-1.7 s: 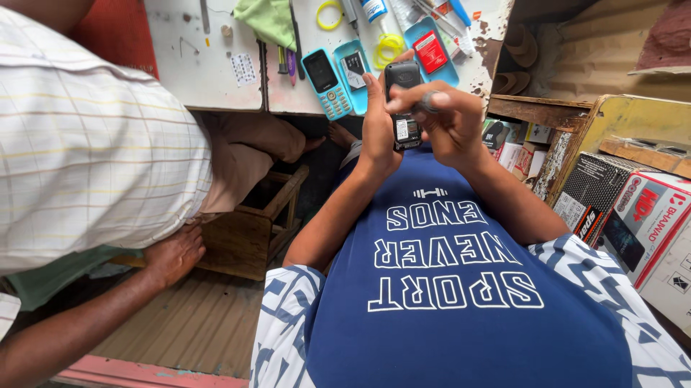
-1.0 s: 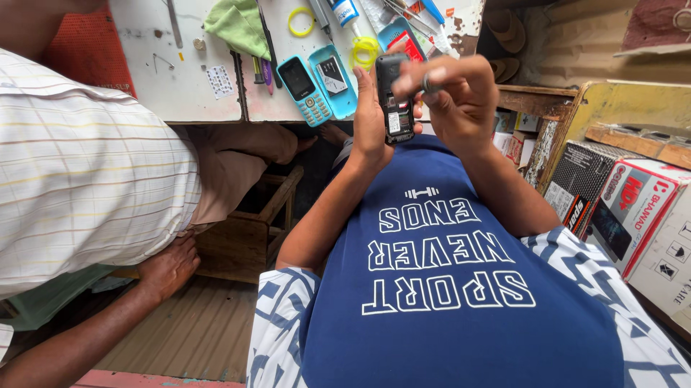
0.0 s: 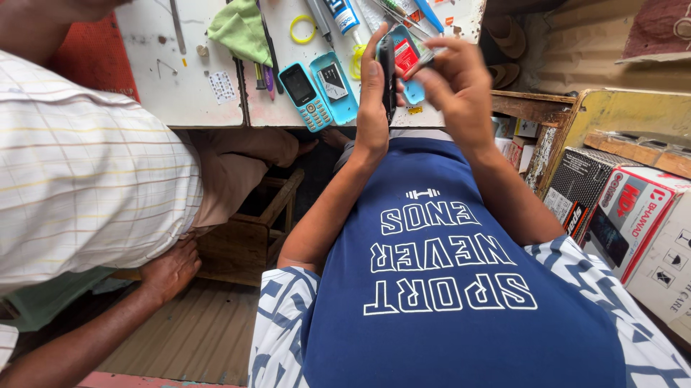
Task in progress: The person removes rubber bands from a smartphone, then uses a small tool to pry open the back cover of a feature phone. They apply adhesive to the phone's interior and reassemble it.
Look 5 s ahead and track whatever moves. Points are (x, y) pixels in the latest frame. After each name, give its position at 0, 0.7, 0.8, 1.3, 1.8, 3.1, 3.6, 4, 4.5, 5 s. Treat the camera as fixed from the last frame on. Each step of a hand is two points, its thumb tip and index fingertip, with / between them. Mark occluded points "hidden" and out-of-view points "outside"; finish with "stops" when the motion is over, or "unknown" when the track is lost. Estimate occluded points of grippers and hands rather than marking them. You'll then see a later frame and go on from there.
black-backed feature phone with teal trim: (388, 79) (373, 73) (370, 79) (378, 92) (380, 95) (384, 99) (382, 96) (383, 92) (399, 74) (383, 87)
small dark screwdriver: (421, 63) (431, 76) (431, 77) (443, 90) (433, 90) (423, 92) (426, 92) (470, 71) (422, 73) (441, 82)
left hand: (369, 59)/(379, 28) (356, 64)/(359, 31) (341, 59)/(382, 54) (346, 73)/(391, 69) (347, 74)/(393, 69) (354, 76)/(395, 77) (351, 74)/(394, 75) (354, 70)/(399, 67) (387, 79)/(396, 48) (353, 68)/(386, 59)
right hand: (421, 73)/(433, 44) (413, 78)/(422, 57) (421, 73)/(426, 58) (448, 96)/(481, 82) (439, 94)/(467, 83) (424, 111)/(446, 84) (434, 95)/(449, 77) (478, 62)/(494, 44) (407, 87)/(420, 65) (425, 80)/(432, 66)

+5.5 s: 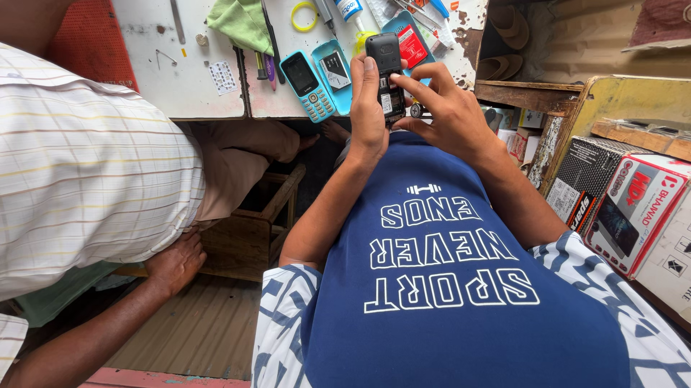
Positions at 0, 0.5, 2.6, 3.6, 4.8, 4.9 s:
black-backed feature phone with teal trim: (387, 78) (383, 74) (305, 120) (326, 113) (303, 129) (307, 126)
small dark screwdriver: (417, 109) (412, 115) outside hidden hidden hidden
left hand: (364, 61)/(383, 51) (358, 56)/(379, 51) (260, 122)/(295, 95) (338, 132)/(284, 73) (316, 132)/(266, 100) (320, 129)/(273, 98)
right hand: (395, 129)/(394, 76) (397, 123)/(393, 87) outside (368, 134)/(350, 111) (350, 152)/(341, 142) (352, 152)/(342, 142)

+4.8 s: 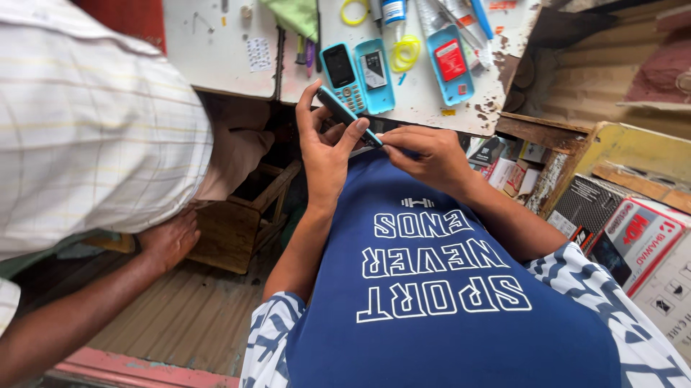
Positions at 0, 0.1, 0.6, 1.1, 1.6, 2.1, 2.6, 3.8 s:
black-backed feature phone with teal trim: (349, 116) (353, 115) (361, 114) (453, 123) (438, 131) (419, 132) (357, 90) (398, 22)
bunch of yellow rubber bands: (404, 54) (404, 54) (404, 54) (404, 54) (404, 54) (404, 54) (404, 54) (436, 23)
T-7000 glue tube: (393, 11) (393, 11) (393, 11) (393, 11) (393, 11) (393, 11) (393, 11) outside
left hand: (364, 121)/(318, 81) (367, 120)/(325, 81) (373, 117)/(332, 80) (464, 117)/(454, 87) (450, 126)/(446, 103) (428, 129)/(416, 94) (375, 99)/(355, 54) (405, 46)/outside
right hand: (388, 149)/(382, 137) (390, 149)/(383, 137) (450, 104)/(446, 92) (478, 69)/(487, 56) (465, 79)/(471, 76) (473, 71)/(481, 61) (419, 31)/(421, 24) (443, 19)/(446, 14)

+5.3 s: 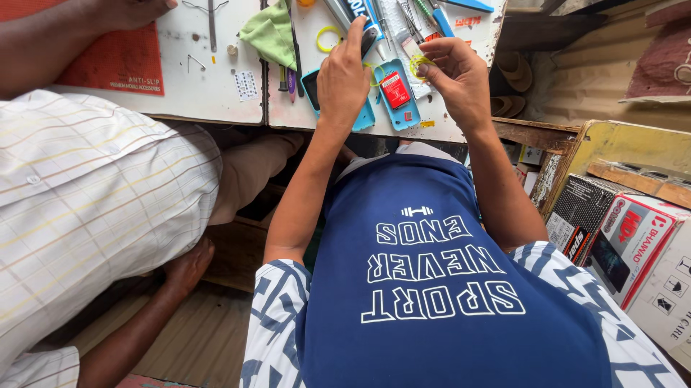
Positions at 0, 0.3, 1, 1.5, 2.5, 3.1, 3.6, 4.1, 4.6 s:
black-backed feature phone with teal trim: (368, 43) (363, 35) (357, 53) (327, 19) (444, 67) (461, 88) (422, 88) (339, 89) (336, 100)
blue back cover with red battery: (396, 95) (396, 95) (396, 95) (396, 95) (396, 95) (396, 95) (396, 95) (396, 95) (444, 75)
bunch of yellow rubber bands: (420, 68) (416, 72) (388, 83) (400, 15) (451, 72) outside hidden hidden hidden
left hand: (364, 66)/(357, 17) (363, 63)/(356, 17) (385, 74)/(364, 34) (328, 43)/(318, 3) (455, 80)/(454, 38) (483, 112)/(488, 83) (446, 80)/(448, 62) (319, 62)/(345, 50) (316, 73)/(343, 61)
right hand: (417, 69)/(423, 48) (417, 71)/(421, 53) (394, 79)/(388, 70) (408, 12)/(405, 9) (467, 65)/(457, 54) outside outside (406, 129)/(433, 98) (427, 115)/(452, 89)

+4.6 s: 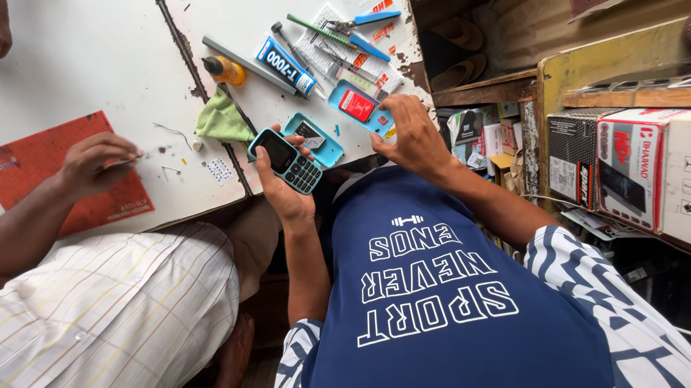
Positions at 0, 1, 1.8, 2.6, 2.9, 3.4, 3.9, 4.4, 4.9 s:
black-backed feature phone with teal trim: (286, 162) (291, 161) (347, 112) (346, 116) (343, 125) (347, 138) (353, 137) (353, 137) (326, 145)
blue back cover with red battery: (362, 109) outside hidden hidden hidden hidden hidden hidden outside
left hand: (257, 150)/(278, 126) (251, 155)/(277, 120) (302, 123)/(298, 84) (236, 175)/(266, 131) (244, 176)/(285, 145) (312, 139)/(338, 112) (324, 140)/(348, 118) (324, 139)/(348, 116) (286, 142)/(327, 125)
right hand: (375, 135)/(385, 106) outside (379, 137)/(371, 112) (384, 140)/(370, 120) (380, 144)/(367, 126) (377, 149)/(369, 142) (376, 145)/(364, 139) (375, 148)/(364, 141) (390, 9)/(377, 8)

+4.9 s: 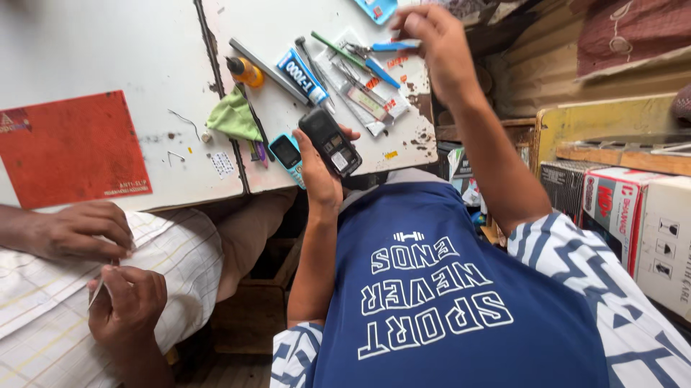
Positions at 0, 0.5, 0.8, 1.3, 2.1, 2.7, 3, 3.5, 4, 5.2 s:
black-backed feature phone with teal trim: (330, 142) (370, 125) (388, 126) (385, 128) (387, 121) (389, 123) (391, 120) (392, 124) (391, 127) (336, 163)
light blue keypad phone: (288, 156) (288, 156) (284, 158) (278, 153) (279, 117) (283, 120) (274, 112) (312, 144) (288, 131) (281, 137)
left hand: (294, 133)/(334, 124) (328, 141)/(309, 124) (305, 161)/(267, 153) (293, 164)/(264, 151) (307, 136)/(260, 128) (313, 139)/(257, 126) (306, 138)/(252, 119) (330, 153)/(295, 138) (311, 140)/(270, 122) (329, 150)/(318, 132)
right hand: (408, 28)/(396, 27) (382, 133)/(378, 113) (396, 133)/(395, 116) (395, 136)/(392, 119) (396, 132)/(393, 115) (400, 131)/(398, 114) (403, 130)/(401, 114) (401, 133)/(399, 116) (401, 136)/(399, 120) (372, 178)/(357, 153)

